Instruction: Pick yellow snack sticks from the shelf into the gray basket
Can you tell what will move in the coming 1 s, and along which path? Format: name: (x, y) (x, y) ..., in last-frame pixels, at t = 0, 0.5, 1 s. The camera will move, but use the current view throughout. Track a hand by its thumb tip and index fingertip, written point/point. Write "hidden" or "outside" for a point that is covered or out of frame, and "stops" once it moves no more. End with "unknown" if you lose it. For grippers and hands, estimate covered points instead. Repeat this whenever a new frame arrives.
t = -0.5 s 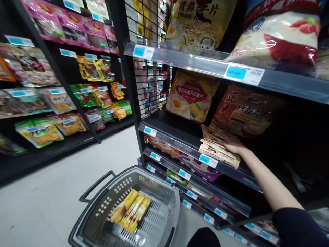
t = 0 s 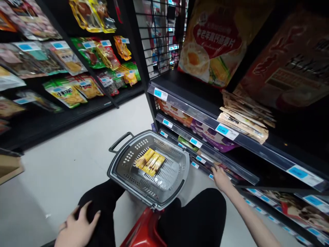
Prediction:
tan and white snack pouch: hidden (207, 162) (174, 205)
left hand: (98, 208)/(90, 202) (98, 212)/(92, 203) (121, 208)/(124, 197)
right hand: (216, 175)/(212, 170) (218, 172)/(215, 172) (197, 229)/(196, 229)

